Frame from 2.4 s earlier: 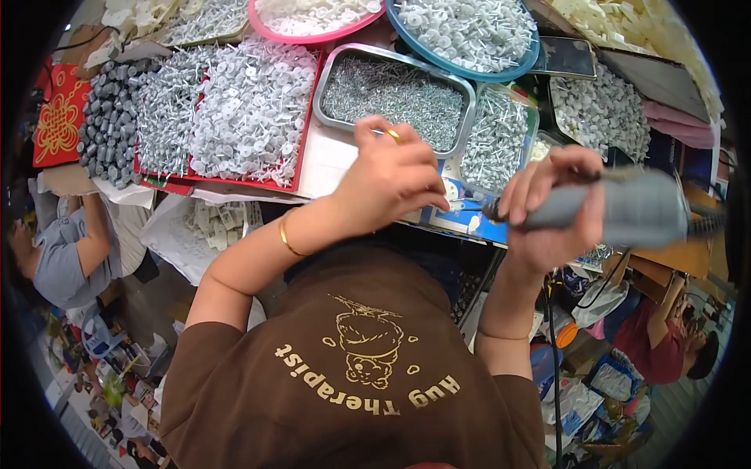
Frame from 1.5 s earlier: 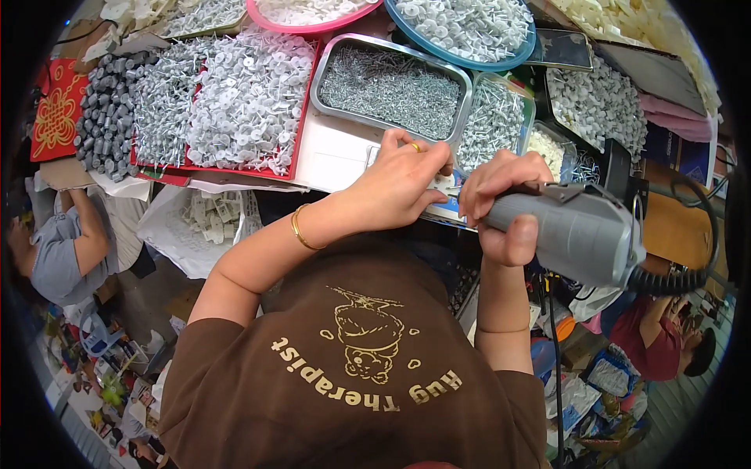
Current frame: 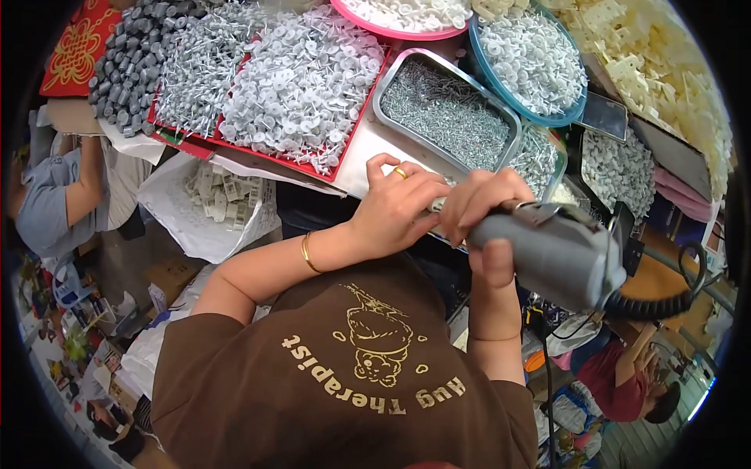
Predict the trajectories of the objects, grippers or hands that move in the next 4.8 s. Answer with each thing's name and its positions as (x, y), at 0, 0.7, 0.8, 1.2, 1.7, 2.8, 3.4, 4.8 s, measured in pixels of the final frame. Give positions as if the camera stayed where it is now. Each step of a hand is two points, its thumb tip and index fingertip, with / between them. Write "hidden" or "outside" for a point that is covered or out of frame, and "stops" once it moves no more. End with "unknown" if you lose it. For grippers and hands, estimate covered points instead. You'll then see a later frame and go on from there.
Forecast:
grey electric screwdriver: (542, 252) (609, 283) (644, 281) (638, 184) (624, 178) stops
assembled white plastic gearbox: (437, 205) (457, 204) (459, 206) (334, 185) hidden hidden hidden hidden
small metal hook: hidden hidden hidden hidden hidden (553, 208) (487, 215) hidden
left hand: (436, 215)/(445, 190) (434, 213)/(449, 186) (431, 212)/(451, 188) (293, 173)/(328, 142) (255, 10)/outside (444, 230)/(463, 206) (440, 207)/(448, 196) (442, 216)/(444, 200)
right hand: (489, 248)/(475, 208) (568, 252)/(542, 198) (628, 227)/(610, 185) (644, 183)/(638, 177) (571, 231)/(576, 227) (564, 213)/(569, 205) (517, 216)/(507, 220) (499, 202)/(509, 195)

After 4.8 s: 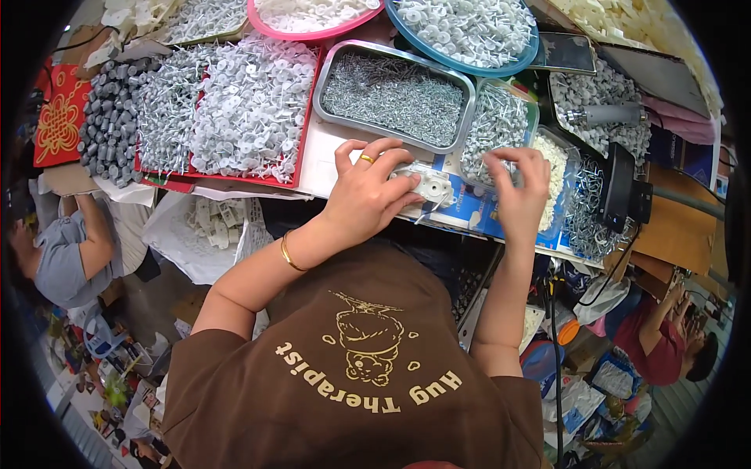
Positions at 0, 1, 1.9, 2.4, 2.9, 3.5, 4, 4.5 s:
small white gear on a metal shaft: hidden hidden hidden hidden (478, 99) (421, 134) hidden hidden
left hand: (415, 199)/(413, 182) (238, 78)/(232, 85) (418, 184)/(416, 179) (416, 179)/(416, 175) (299, 15)/(297, 9) (385, 126)/(396, 123) (408, 181)/(404, 174) (306, 51)/(309, 45)
right hand: (472, 172)/(483, 162) (451, 184)/(448, 176) (489, 103)/(498, 95) (499, 48)/(507, 49) (488, 97)/(493, 91) (425, 132)/(431, 126) (406, 99)/(410, 93) (441, 117)/(445, 108)

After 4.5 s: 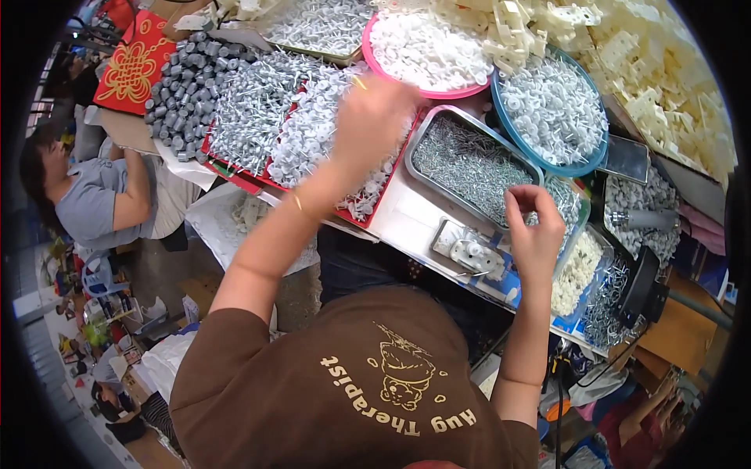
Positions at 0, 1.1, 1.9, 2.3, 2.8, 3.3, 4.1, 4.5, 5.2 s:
metal axle with small gear: hidden hidden hidden hidden hidden (282, 105) (458, 260) hidden hidden
left hand: (405, 101)/(409, 97) (469, 213)/(473, 203) (455, 264)/(453, 259) (445, 238)/(446, 231) (266, 106)/(268, 95) (274, 110)/(277, 99) (442, 246)/(457, 244) (452, 264)/(459, 261) (345, 135)/(340, 129)
right hand: (508, 195)/(513, 188) (492, 215)/(487, 205) (472, 260)/(470, 239) (480, 260)/(481, 241) (607, 198)/(610, 198) (623, 187)/(621, 191) (479, 271)/(484, 268) (482, 259)/(490, 252) (558, 80)/(572, 86)

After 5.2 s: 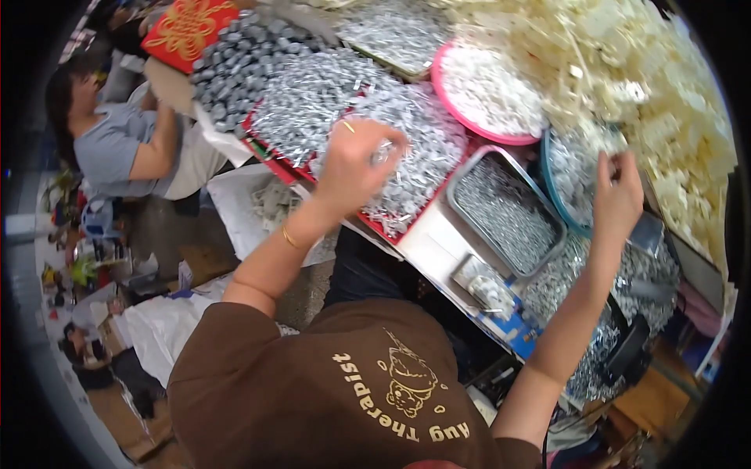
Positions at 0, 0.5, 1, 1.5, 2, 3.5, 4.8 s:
white plastic gearbox cover: (610, 143) (607, 196) (603, 271) (557, 311) (545, 318) (491, 293) (494, 293)
white plastic gearbox cover: hidden (605, 171) (590, 199) stops
dark grey flywheel: hidden hidden (384, 137) (505, 304) (485, 295) hidden hidden
left hand: (397, 151)/(393, 144) (259, 68)/(245, 64) (384, 148)/(376, 123) (495, 316)/(511, 296) (487, 312)/(504, 289) (469, 300)/(488, 275) (471, 297)/(492, 276)
right hand: (600, 146)/(610, 154) (614, 207)/(617, 208) (580, 276)/(610, 261) (539, 295)/(541, 295) (519, 310)/(541, 297) (495, 310)/(510, 290) (462, 315)/(482, 312)

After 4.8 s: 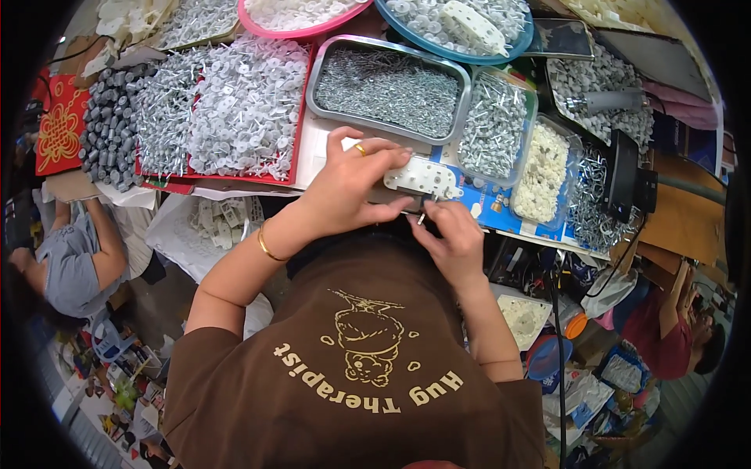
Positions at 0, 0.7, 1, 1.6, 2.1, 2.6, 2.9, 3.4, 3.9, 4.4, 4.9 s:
left hand: (403, 195)/(409, 160) (393, 191)/(400, 161) (392, 187)/(408, 159) (388, 107)/(380, 104) (389, 96)/(383, 95) (387, 172)/(383, 168) (385, 184)/(377, 179) (397, 195)/(381, 186) (399, 108)/(391, 104) (398, 107)/(392, 107) (411, 144)/(412, 142)
right hand: (412, 219)/(428, 206) (520, 183)/(522, 180) (531, 184)/(538, 183) (508, 194)/(513, 183) (459, 201)/(455, 190) (437, 119)/(441, 112) (444, 154)/(447, 148) (440, 116)/(444, 109) (443, 114)/(450, 109) (455, 166)/(459, 161) (454, 110)/(455, 104)

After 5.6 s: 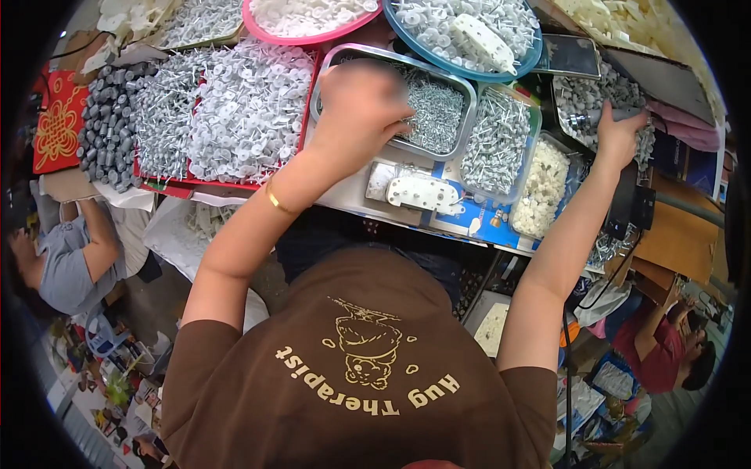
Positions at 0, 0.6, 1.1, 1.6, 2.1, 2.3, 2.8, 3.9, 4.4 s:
grey electric screwdriver: (620, 115) (653, 182) (587, 258) (574, 247) (577, 201) (536, 205) (448, 199) (526, 246) (657, 125)
white plastic gearbox cover: (422, 193) (422, 193) (435, 197) (447, 199) (433, 194) (421, 190) (390, 194) (419, 188) (417, 197)
left hand: (404, 128)/(405, 122) (431, 152)/(420, 147) (453, 222)/(444, 213) (443, 216)/(451, 187) (427, 213)/(436, 180) (405, 209)/(397, 173) (406, 208)/(393, 180) (411, 208)/(405, 179) (383, 201)/(394, 173)
right hand: (605, 102)/(645, 113) (654, 158)/(636, 133) (569, 236)/(532, 179) (536, 219)/(513, 194) (545, 186)/(514, 164) (494, 201)/(476, 168) (366, 201)/(395, 167) (454, 223)/(457, 197) (643, 93)/(649, 113)

